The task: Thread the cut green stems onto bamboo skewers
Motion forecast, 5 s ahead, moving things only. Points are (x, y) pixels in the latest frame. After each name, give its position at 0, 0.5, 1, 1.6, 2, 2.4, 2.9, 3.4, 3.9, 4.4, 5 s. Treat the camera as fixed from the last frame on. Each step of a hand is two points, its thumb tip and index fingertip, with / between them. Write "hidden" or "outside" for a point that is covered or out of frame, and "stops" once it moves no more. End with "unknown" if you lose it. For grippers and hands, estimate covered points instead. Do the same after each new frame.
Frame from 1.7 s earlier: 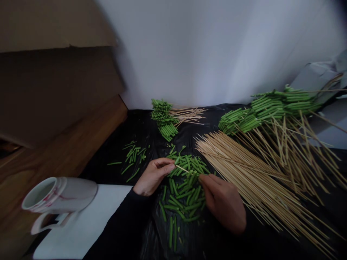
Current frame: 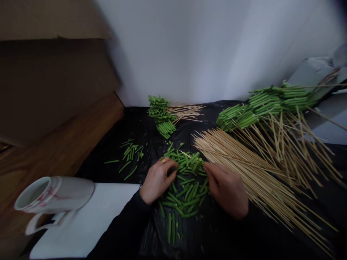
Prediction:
bamboo skewer with green stems: (196, 160) (195, 162) (195, 161) (190, 169) (192, 166) (190, 169) (190, 169) (190, 171) stops
cut green stem: hidden hidden (171, 163) (171, 157) (169, 159) (170, 158) (171, 160) (174, 162) (172, 164) (179, 169) (182, 171)
left hand: (178, 173)/(181, 172) (188, 185)/(191, 183) (176, 163)/(178, 160) (172, 158)/(175, 155) (172, 159)/(172, 153) (170, 158)/(171, 152) (172, 160)/(172, 154) (176, 162)/(177, 158) (175, 162)/(174, 161) (180, 169)/(178, 167) (183, 171)/(182, 170)
right hand: (207, 169)/(201, 168) (206, 171)/(200, 170) (206, 171)/(200, 170) (201, 176)/(196, 177) (203, 175)/(197, 174) (201, 176)/(195, 175) (202, 177)/(195, 177) (204, 179)/(197, 181) (203, 178)/(196, 179) (202, 181)/(194, 184) (201, 180)/(194, 181)

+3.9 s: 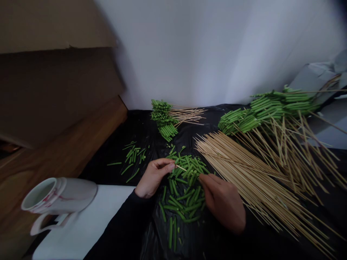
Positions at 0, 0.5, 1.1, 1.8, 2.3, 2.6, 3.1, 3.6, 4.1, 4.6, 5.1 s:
bamboo skewer with green stems: (192, 173) (191, 176) (191, 176) (197, 165) (192, 172) (192, 172) (192, 172) (191, 172) stops
cut green stem: (174, 167) (181, 173) (184, 174) hidden hidden hidden hidden hidden hidden hidden hidden
cut green stem: hidden hidden hidden hidden (173, 160) (174, 161) (174, 163) (176, 164) (175, 165) (176, 166) (178, 168)
left hand: (177, 165)/(176, 164) (182, 172)/(181, 170) (185, 174)/(184, 173) (183, 179)/(183, 179) (174, 162)/(176, 157) (174, 163)/(177, 158) (175, 163)/(178, 160) (178, 165)/(180, 162) (177, 165)/(176, 164) (177, 167)/(177, 164) (180, 167)/(179, 166)
right hand: (205, 182)/(198, 183) (204, 185)/(196, 187) (203, 184)/(196, 185) (208, 174)/(203, 175) (204, 179)/(198, 179) (204, 180)/(198, 181) (205, 181)/(198, 182) (204, 181)/(198, 184) (205, 182)/(198, 183) stops

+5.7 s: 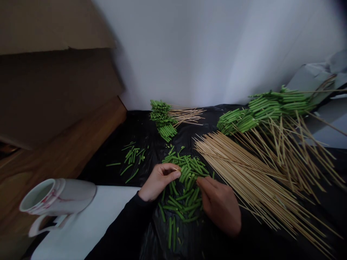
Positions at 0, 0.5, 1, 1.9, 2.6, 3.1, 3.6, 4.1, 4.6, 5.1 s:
bamboo skewer with green stems: (190, 176) (193, 168) (193, 168) (190, 172) stops
cut green stem: (163, 195) (163, 195) (164, 195) (172, 162) (172, 164) (173, 165) (174, 167) (173, 167) (175, 168) (176, 169)
left hand: (181, 173)/(180, 171) (175, 178)/(172, 179) (163, 193)/(169, 195) (173, 165)/(175, 161) (172, 164)/(174, 162) (174, 166)/(174, 164) (175, 167)/(176, 166) (176, 166)/(175, 166) (177, 168)/(176, 168) (178, 169)/(178, 169)
right hand: (202, 184)/(196, 187) (206, 177)/(199, 178) (206, 177)/(198, 176) (204, 182)/(195, 180) (203, 182)/(195, 180) (203, 183)/(195, 182) stops

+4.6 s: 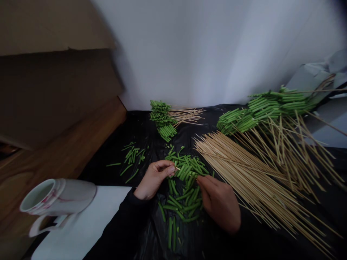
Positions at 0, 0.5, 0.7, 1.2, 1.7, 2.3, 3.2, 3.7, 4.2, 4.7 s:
cut green stem: hidden hidden hidden hidden hidden (170, 163) (171, 165) (172, 165) (174, 168) (176, 170)
left hand: (177, 167)/(176, 168) (178, 169)/(178, 169) (181, 171)/(179, 171) (180, 171)/(180, 168) (177, 168)/(177, 165) (172, 163)/(172, 160) (173, 164)/(174, 162) (174, 165)/(174, 164) (175, 167)/(174, 166) (176, 169)/(176, 169)

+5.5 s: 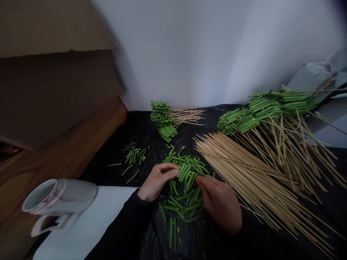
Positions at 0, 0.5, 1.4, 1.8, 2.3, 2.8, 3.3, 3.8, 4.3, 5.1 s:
thin cut green stem: hidden hidden (133, 148) (171, 164) (173, 166) (172, 167) (174, 169) (173, 170) (174, 173) (174, 174)
left hand: (181, 171)/(180, 170) (155, 154)/(154, 152) (136, 153)/(135, 149) (173, 166)/(174, 162) (174, 166)/(177, 163) (174, 166)/(177, 164) (176, 169)/(177, 167) (175, 170)/(173, 168) (175, 174)/(173, 173) (176, 177)/(174, 175)
right hand: (202, 183)/(194, 183) (203, 179)/(200, 186) (203, 180)/(199, 185) (202, 180)/(198, 184) (201, 181)/(198, 186) (201, 181)/(196, 183) (203, 184)/(196, 186) (202, 184)/(195, 187) (203, 187)/(194, 186) (202, 188)/(195, 190)

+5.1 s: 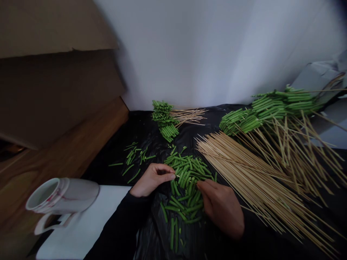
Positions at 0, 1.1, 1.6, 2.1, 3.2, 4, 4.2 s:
thin cut green stem: (134, 176) (136, 173) (172, 168) (172, 169) (173, 171) (174, 174) (175, 174)
left hand: (177, 177)/(176, 175) (137, 174)/(135, 176) (173, 168)/(174, 166) (172, 168)/(173, 167) (174, 171)/(173, 169) (176, 175)/(175, 175) (176, 176)/(175, 176)
right hand: (204, 189)/(196, 191) (205, 184)/(197, 183) (204, 184)/(196, 183) (204, 185)/(196, 183) (204, 187)/(196, 187) (204, 189)/(196, 190) (204, 189)/(197, 192)

